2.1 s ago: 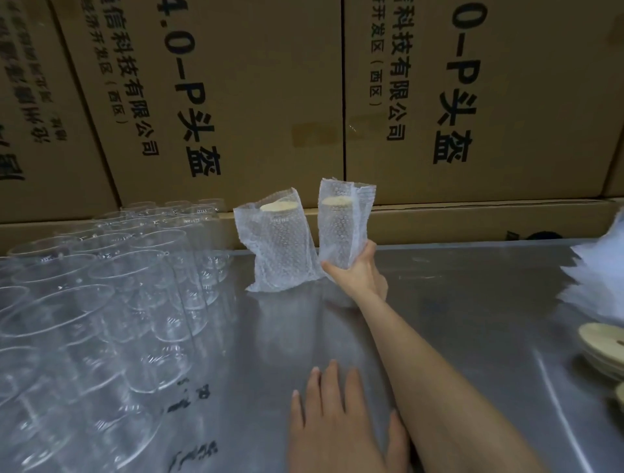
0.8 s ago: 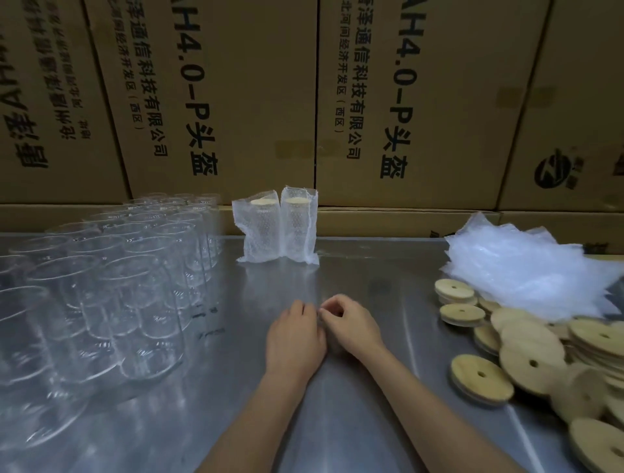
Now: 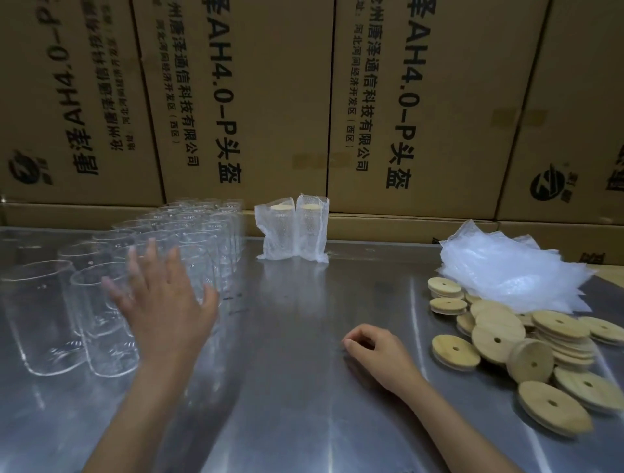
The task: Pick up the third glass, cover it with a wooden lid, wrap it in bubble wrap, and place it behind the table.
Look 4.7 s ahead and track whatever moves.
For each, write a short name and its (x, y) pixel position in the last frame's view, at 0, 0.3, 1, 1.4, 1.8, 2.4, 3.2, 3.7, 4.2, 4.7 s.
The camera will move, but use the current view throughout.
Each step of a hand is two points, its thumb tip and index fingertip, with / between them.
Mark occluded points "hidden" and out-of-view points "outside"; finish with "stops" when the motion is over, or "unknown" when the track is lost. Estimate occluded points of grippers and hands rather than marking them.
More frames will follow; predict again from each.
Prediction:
clear drinking glass: (105, 322) (118, 310) (356, 310) (348, 303) (351, 305) (354, 304) (356, 311) (356, 312) (361, 310) (361, 309)
round wooden lid: (455, 352) (455, 352) (455, 352) (455, 352) (431, 340) (413, 286) (354, 263) (357, 266) (364, 263) (365, 263)
left hand: (204, 289)/(170, 253) (167, 312)/(144, 280) (380, 338)/(355, 268) (369, 346)/(348, 305) (369, 345)/(339, 301) (371, 346)/(346, 306) (372, 345)/(349, 309) (375, 347)/(353, 311) (377, 345)/(353, 305) (379, 344)/(354, 303)
right hand: (346, 342)/(344, 348) (346, 341)/(343, 346) (383, 302)/(350, 319) (376, 317)/(368, 306) (372, 341)/(392, 306) (399, 278)/(405, 264) (340, 272)/(340, 251) (343, 284)/(344, 259) (459, 267)/(472, 262) (470, 278)/(486, 288)

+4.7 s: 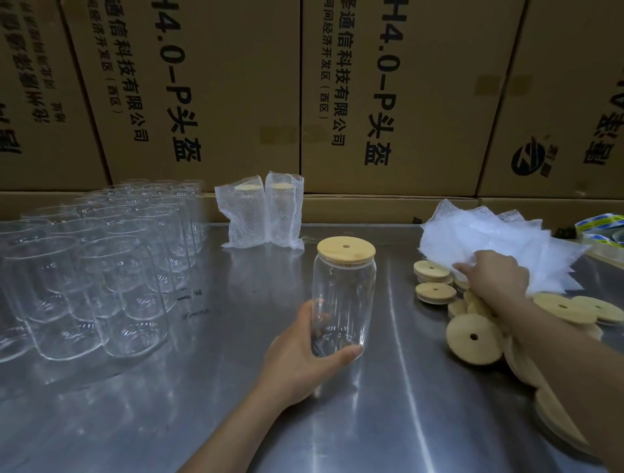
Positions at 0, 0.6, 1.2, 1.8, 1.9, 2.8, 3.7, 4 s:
clear drinking glass: (342, 304) (340, 303) (336, 317) (361, 305) (373, 303) (341, 313) (355, 309) (342, 326)
round wooden lid: (346, 250) (343, 249) (337, 250) (377, 250) (403, 254) (401, 320) (415, 325) (408, 324)
bubble wrap bag: (492, 246) (408, 173) (305, 224) (272, 294) (268, 301) (267, 299) (334, 312) (330, 316)
left hand: (366, 351)/(334, 298) (362, 349)/(327, 292) (297, 287)/(292, 258) (306, 313)/(292, 304) (300, 310)/(297, 317) (288, 304)/(294, 318) (290, 272)/(270, 247) (270, 275)/(286, 297)
right hand: (460, 260)/(477, 271) (435, 216)/(429, 187) (342, 262)/(338, 256) (338, 293)/(386, 244) (358, 289)/(410, 250) (371, 299)/(372, 289) (378, 295)/(382, 294) (364, 305)/(374, 295)

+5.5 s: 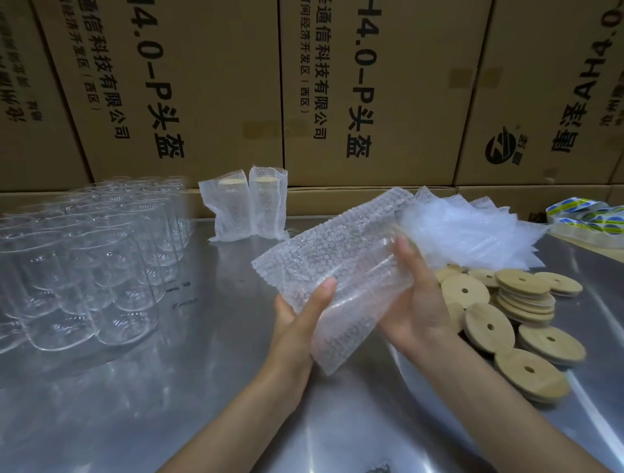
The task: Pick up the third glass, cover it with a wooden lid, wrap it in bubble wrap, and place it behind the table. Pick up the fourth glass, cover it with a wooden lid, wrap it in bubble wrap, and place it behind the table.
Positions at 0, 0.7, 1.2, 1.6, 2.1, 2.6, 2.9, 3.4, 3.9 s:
clear drinking glass: (351, 280) (340, 310) (308, 293) (329, 249) (322, 208) (297, 206) stops
round wooden lid: (400, 248) (345, 255) (307, 237) (336, 208) (325, 185) (297, 181) stops
bubble wrap bag: (339, 276) (338, 306) (314, 287) (323, 245) (318, 207) (297, 204) stops
left hand: (340, 287)/(317, 265) (372, 318)/(352, 261) (341, 265)/(295, 205) (262, 247)/(256, 237) (298, 285)/(289, 274) (304, 300)/(296, 309) (304, 300)/(296, 309) (305, 284)/(298, 274) (297, 289)/(291, 283)
right hand: (392, 236)/(368, 229) (326, 311)/(329, 242) (280, 338)/(310, 269) (302, 268)/(334, 242) (303, 220)/(335, 216) (282, 216)/(311, 205) (279, 216)/(308, 206) (282, 219)/(317, 207) (300, 250)/(309, 257)

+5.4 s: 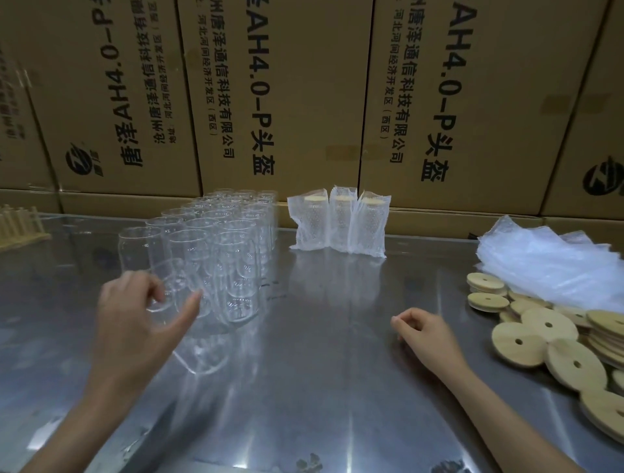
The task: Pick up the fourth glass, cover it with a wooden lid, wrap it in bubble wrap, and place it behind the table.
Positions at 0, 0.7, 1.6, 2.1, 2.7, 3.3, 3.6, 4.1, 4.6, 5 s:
clear drinking glass: (185, 317) (409, 308) (408, 303) (407, 302) (407, 309) (410, 310) (412, 311) (417, 304) stops
round wooden lid: (519, 344) (519, 344) (494, 341) (449, 333) (413, 253) (414, 262) (414, 262) (424, 257) stops
bubble wrap bag: hidden hidden hidden hidden hidden hidden (554, 261) (554, 261) (505, 252) (416, 235)
left hand: (202, 290)/(162, 304) (443, 299)/(395, 251) (425, 339)/(388, 298) (429, 347)/(387, 296) (423, 350)/(401, 298) (428, 350)/(406, 308) (429, 350)/(409, 306) (436, 350)/(407, 297) (435, 347)/(409, 301) (435, 335)/(399, 291)
right hand: (391, 319)/(395, 332) (438, 302)/(405, 294) (431, 332)/(436, 315) (437, 331)/(439, 314) (402, 256)/(395, 240) (397, 273)/(399, 252) (401, 274)/(402, 253) (472, 268)/(473, 259) (478, 238)/(470, 233) (416, 205)/(414, 181)

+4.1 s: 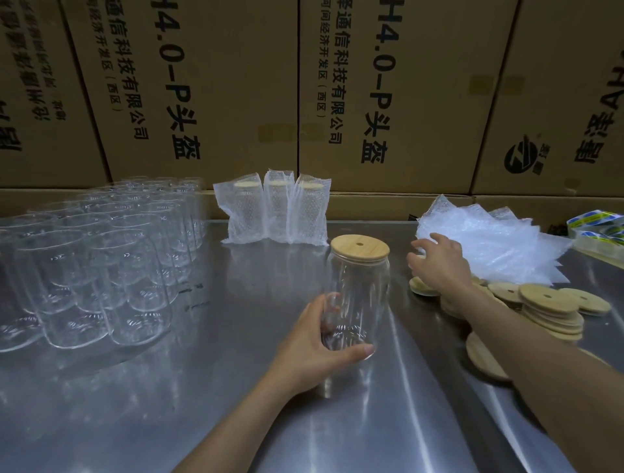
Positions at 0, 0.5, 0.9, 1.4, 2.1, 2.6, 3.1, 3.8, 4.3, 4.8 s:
clear drinking glass: (355, 301) (357, 298) (355, 303) (349, 307) (359, 303) (393, 291) (364, 313) (351, 314) (371, 311) (366, 317)
round wooden lid: (360, 247) (363, 248) (363, 248) (357, 241) (366, 245) (450, 286) (423, 304) (404, 314) (425, 311) (426, 319)
bubble wrap bag: (487, 239) (444, 233) (342, 222) (269, 254) (265, 243) (262, 318) (272, 321) (287, 322) (323, 314) (351, 321)
left hand: (377, 352)/(345, 293) (376, 350)/(348, 296) (375, 336)/(337, 286) (293, 274)/(244, 237) (257, 273)/(263, 267) (316, 324)/(323, 308) (300, 304)/(311, 285) (366, 327)/(389, 297) (281, 285)/(272, 305) (314, 298)/(299, 288)
right hand: (412, 252)/(413, 242) (417, 220)/(410, 215) (347, 185)/(342, 154) (333, 232)/(310, 214) (346, 262)/(352, 233) (438, 262)/(424, 269) (409, 280)/(407, 287) (392, 290)/(368, 294) (413, 287)/(398, 291) (412, 289)/(396, 296)

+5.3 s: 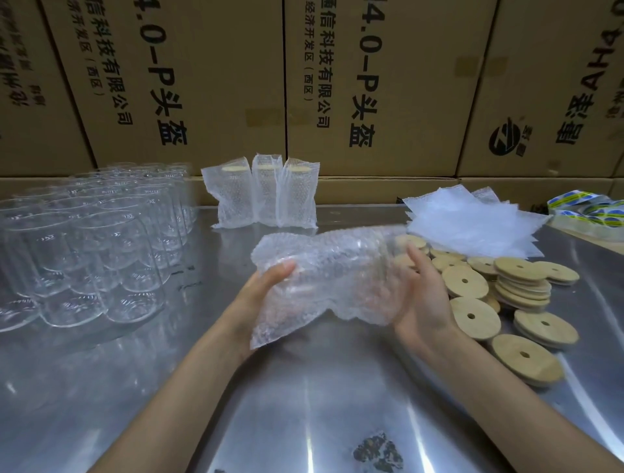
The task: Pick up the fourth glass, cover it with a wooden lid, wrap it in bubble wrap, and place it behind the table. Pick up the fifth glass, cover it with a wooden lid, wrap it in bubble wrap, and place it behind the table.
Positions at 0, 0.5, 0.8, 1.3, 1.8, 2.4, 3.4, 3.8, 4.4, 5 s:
clear drinking glass: (343, 273) (367, 264) (373, 260) (372, 300) (331, 268) (369, 209) (324, 195) stops
round wooden lid: (402, 263) (424, 254) (426, 234) (373, 242) (323, 215) (378, 179) (323, 168) stops
bubble wrap bag: (330, 281) (351, 271) (366, 265) (373, 287) (335, 254) (368, 204) (325, 191) stops
left hand: (298, 265)/(301, 262) (339, 278)/(317, 263) (365, 292)/(345, 256) (384, 329)/(371, 271) (358, 284)/(318, 214) (316, 287)/(301, 259) (331, 304)/(320, 309) (331, 292)/(328, 289) (320, 277)/(312, 276) (203, 241)/(182, 210)
right hand: (401, 242)/(365, 249) (324, 275)/(300, 279) (406, 230)/(369, 231) (361, 286)/(355, 243) (310, 344)/(330, 259) (340, 231)/(379, 226) (309, 212)/(339, 203) (310, 209)/(345, 199) (337, 255)/(343, 250) (349, 289)/(346, 293)

